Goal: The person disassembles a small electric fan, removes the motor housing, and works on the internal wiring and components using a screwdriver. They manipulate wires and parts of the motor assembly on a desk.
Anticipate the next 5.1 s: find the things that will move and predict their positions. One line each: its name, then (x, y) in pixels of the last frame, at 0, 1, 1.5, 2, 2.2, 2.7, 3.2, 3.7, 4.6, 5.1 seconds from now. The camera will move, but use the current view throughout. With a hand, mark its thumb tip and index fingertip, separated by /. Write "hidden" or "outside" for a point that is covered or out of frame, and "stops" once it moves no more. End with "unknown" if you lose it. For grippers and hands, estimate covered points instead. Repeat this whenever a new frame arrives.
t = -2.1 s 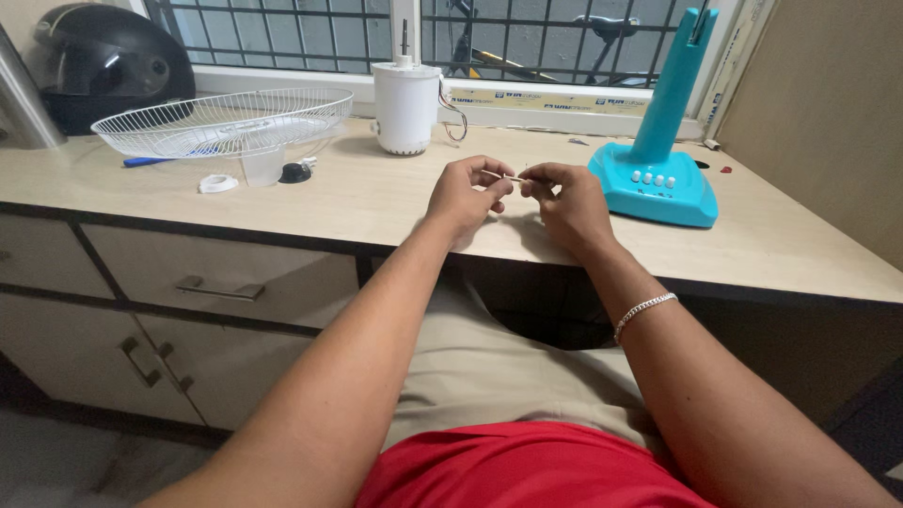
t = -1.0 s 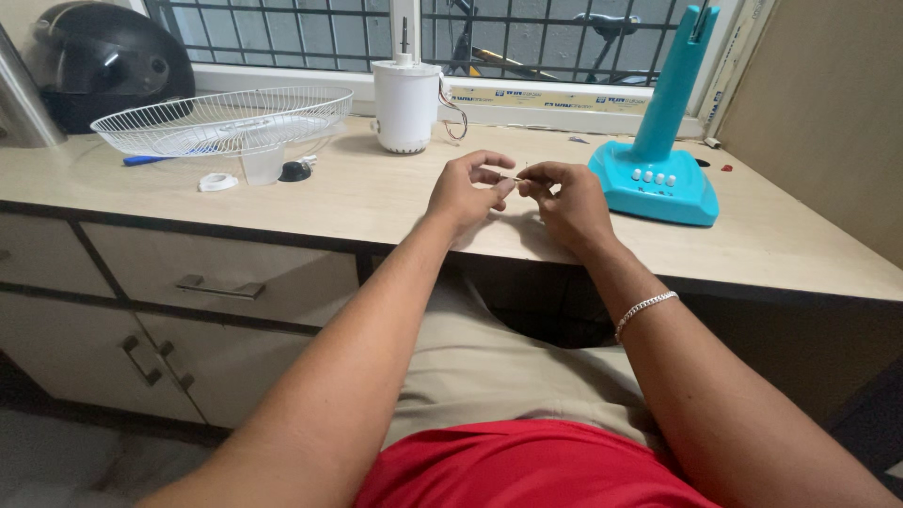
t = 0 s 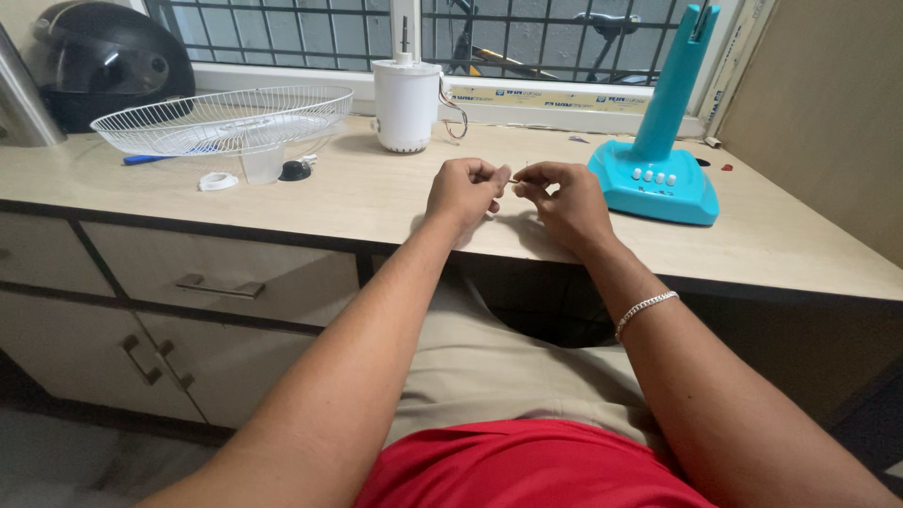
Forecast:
long metal bolt: (515, 182) (512, 184) (515, 186) (513, 186) (515, 188) (512, 190) (531, 191) (545, 202) (542, 216) hidden
left hand: (510, 171)/(505, 187) (503, 180)/(501, 181) (513, 199)/(507, 189) (517, 198)/(511, 189) (515, 202)/(512, 189) (513, 203)/(509, 190) (518, 202)/(508, 192) (516, 198)/(505, 191) (516, 196)/(505, 192) (524, 209)/(516, 191)
right hand: (516, 188)/(517, 177) (523, 188)/(524, 179) (521, 185)/(523, 176) (518, 184)/(519, 175) (516, 189)/(515, 177) (514, 193)/(513, 180) (532, 183)/(535, 173) (543, 192)/(546, 179) (537, 217)/(540, 206) (542, 176)/(540, 169)

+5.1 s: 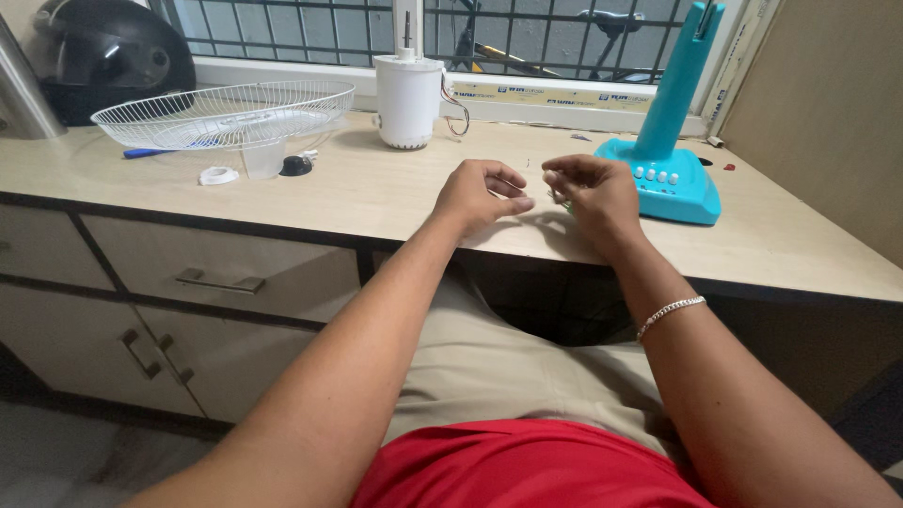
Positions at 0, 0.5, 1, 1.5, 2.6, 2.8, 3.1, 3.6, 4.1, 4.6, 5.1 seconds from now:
long metal bolt: hidden (521, 179) (509, 184) (520, 192) (519, 195) (521, 194) (519, 195) (518, 197) (512, 193) (512, 196) (538, 199)
left hand: (528, 207)/(520, 189) (524, 183)/(519, 179) (514, 184)/(507, 167) (514, 197)/(509, 154) (518, 207)/(509, 166) (513, 210)/(509, 171) (509, 207)/(509, 167) (515, 208)/(507, 169) (518, 199)/(499, 164) (517, 197)/(501, 167) (521, 200)/(506, 174)
right hand: (546, 174)/(545, 168) (535, 178)/(531, 171) (533, 175)/(533, 170) (522, 188)/(527, 183) (516, 201)/(525, 190) (514, 199)/(526, 194) (519, 196)/(522, 189) (514, 197)/(527, 201) (518, 210)/(523, 188) (517, 210)/(522, 192) (534, 209)/(555, 177)

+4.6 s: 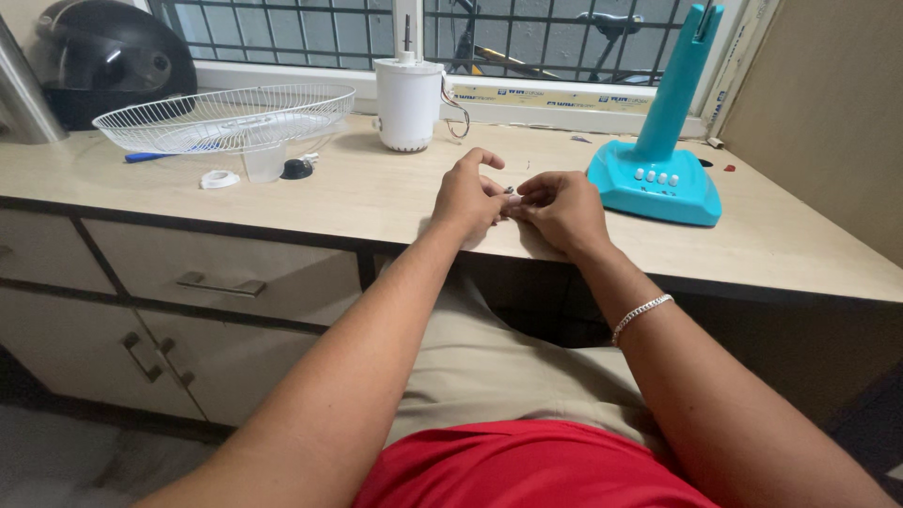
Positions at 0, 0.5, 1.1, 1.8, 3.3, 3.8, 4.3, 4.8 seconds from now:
teal fan base with stand: (659, 150) (659, 150) (659, 150) (659, 150) (659, 150) (650, 149) (644, 148) (640, 132)
green screwdriver: hidden hidden (567, 207) (579, 207) (638, 218) stops
long metal bolt: (511, 196) (536, 199) (582, 198) (563, 216) (629, 226) stops
left hand: (516, 197)/(500, 168) (519, 200)/(505, 175) (520, 198)/(507, 182) (520, 195)/(507, 187) (518, 193)/(507, 189) (517, 192)/(508, 192) (514, 188)/(505, 189) (509, 187)/(501, 187)
right hand: (515, 211)/(521, 193) (533, 210)/(554, 177) (575, 213)/(590, 190) (580, 219)/(597, 183) (651, 207)/(659, 194) (641, 183)/(704, 205) (641, 179)/(681, 186) (638, 158)/(687, 171)

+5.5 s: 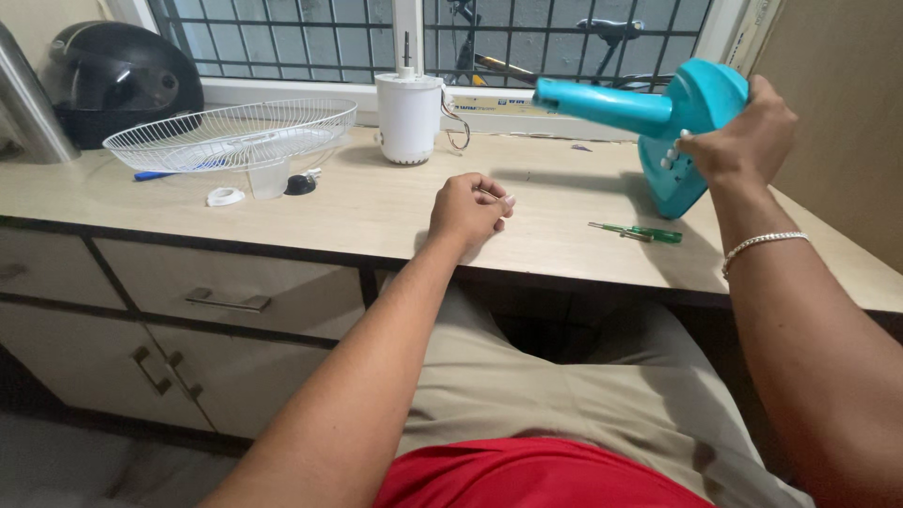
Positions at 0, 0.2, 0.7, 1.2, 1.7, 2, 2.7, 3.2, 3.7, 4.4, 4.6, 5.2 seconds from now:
teal fan base with stand: (674, 123) (674, 126) (652, 139) (651, 135) (643, 145) (643, 145) (671, 130) (664, 128) (669, 130) (662, 131) (659, 132) (655, 135)
white fan motor with wires: (408, 119) (408, 119) (408, 119) (408, 119) (408, 119) (408, 119) (411, 95) (404, 98) (427, 102) (474, 123) stops
thin silver metal rod: (488, 196) (488, 195) (489, 197) (487, 196) (466, 208) (455, 189) hidden hidden hidden hidden hidden hidden
left hand: (511, 200)/(502, 199) (512, 200)/(502, 199) (512, 200)/(504, 198) (509, 201)/(500, 199) (490, 215)/(476, 208) (485, 199)/(460, 185) (444, 145)/(356, 120) (425, 145)/(368, 122) (448, 157)/(387, 124) (431, 175)/(450, 116) (429, 164)/(459, 114) (431, 176)/(457, 118)
right hand: (675, 143)/(727, 112) (676, 143)/(726, 96) (662, 150)/(701, 84) (656, 113)/(725, 60) (560, 179)/(573, 166) (546, 186)/(560, 185) (563, 138)/(581, 171) (559, 136)/(583, 163) (568, 139)/(583, 160) (567, 140)/(583, 157) (566, 140)/(584, 160) (563, 142)/(579, 164)

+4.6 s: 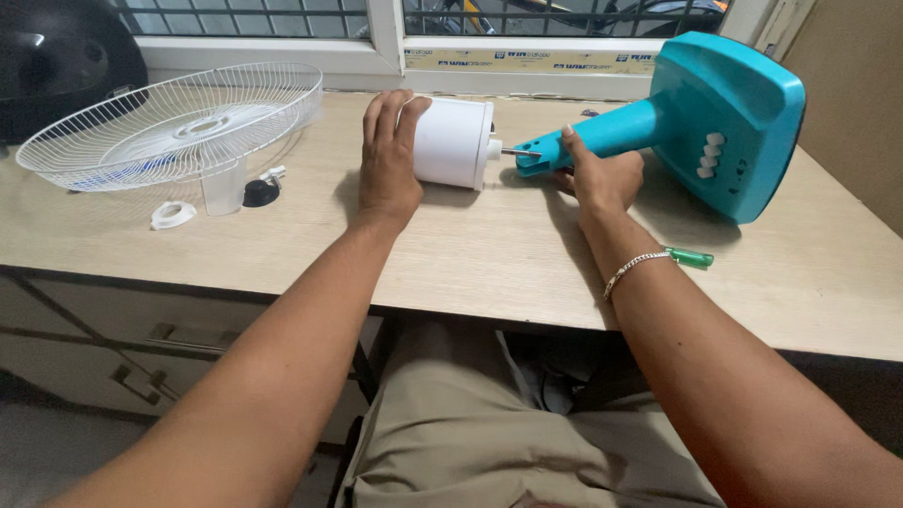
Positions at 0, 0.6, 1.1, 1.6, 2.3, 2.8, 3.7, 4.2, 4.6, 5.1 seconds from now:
teal fan base with stand: (689, 123) (682, 124) (679, 124) (676, 124) (674, 128) (671, 126) (687, 155) stops
white fan motor with wires: (444, 143) (442, 145) (441, 147) (444, 139) (404, 144) (412, 141) (429, 163) (435, 172) (440, 179) (448, 204)
left hand: (397, 163)/(430, 103) (400, 179)/(427, 107) (409, 190)/(425, 112) (484, 171)/(431, 110) (369, 154)/(362, 129) (376, 162)/(373, 125) (408, 175)/(399, 140) (412, 177)/(386, 152) (406, 179)/(390, 154) (491, 219)/(487, 172)
right hand: (568, 129)/(590, 152) (565, 130)/(584, 154) (563, 131)/(581, 151) (560, 130)/(580, 152) (558, 133)/(583, 146) (555, 147)/(567, 161) (483, 212)/(503, 198) (524, 166)/(526, 182) (556, 167)/(550, 187) (537, 180)/(539, 202)

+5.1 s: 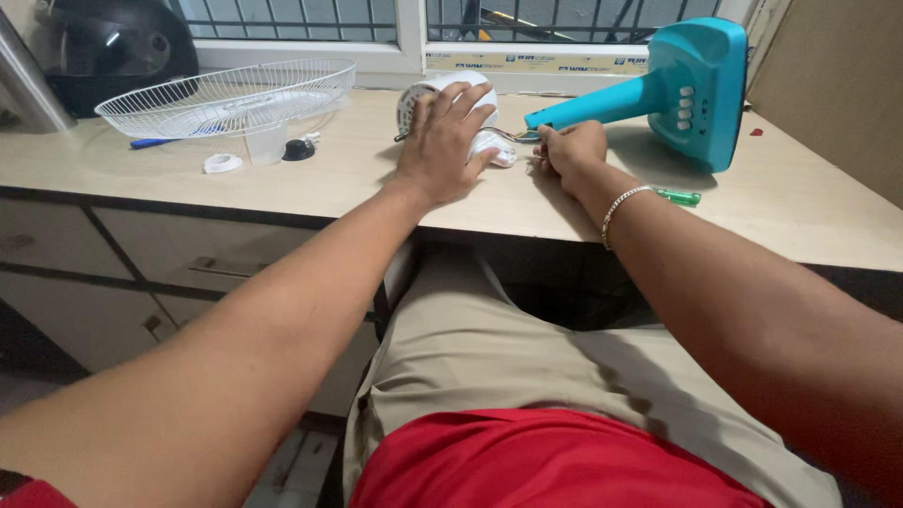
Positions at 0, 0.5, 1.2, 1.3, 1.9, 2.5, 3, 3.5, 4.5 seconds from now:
white fan motor with wires: (451, 111) (453, 111) (462, 106) (463, 105) (465, 101) (492, 111) (489, 110) (484, 108) (478, 105)
left hand: (494, 157)/(491, 109) (466, 159)/(479, 134) (459, 155)/(469, 126) (455, 155)/(470, 118) (458, 144)/(459, 127) (456, 137)/(470, 124) (478, 152)/(456, 122) (414, 136)/(400, 113) (409, 130)/(414, 133)
right hand: (540, 127)/(542, 148) (565, 101)/(555, 124) (529, 111)/(526, 126) (537, 101)/(528, 116) (545, 84)/(539, 107) (587, 96)/(572, 98) (562, 97)/(557, 71) (542, 75)/(543, 81) (533, 81)/(518, 69)

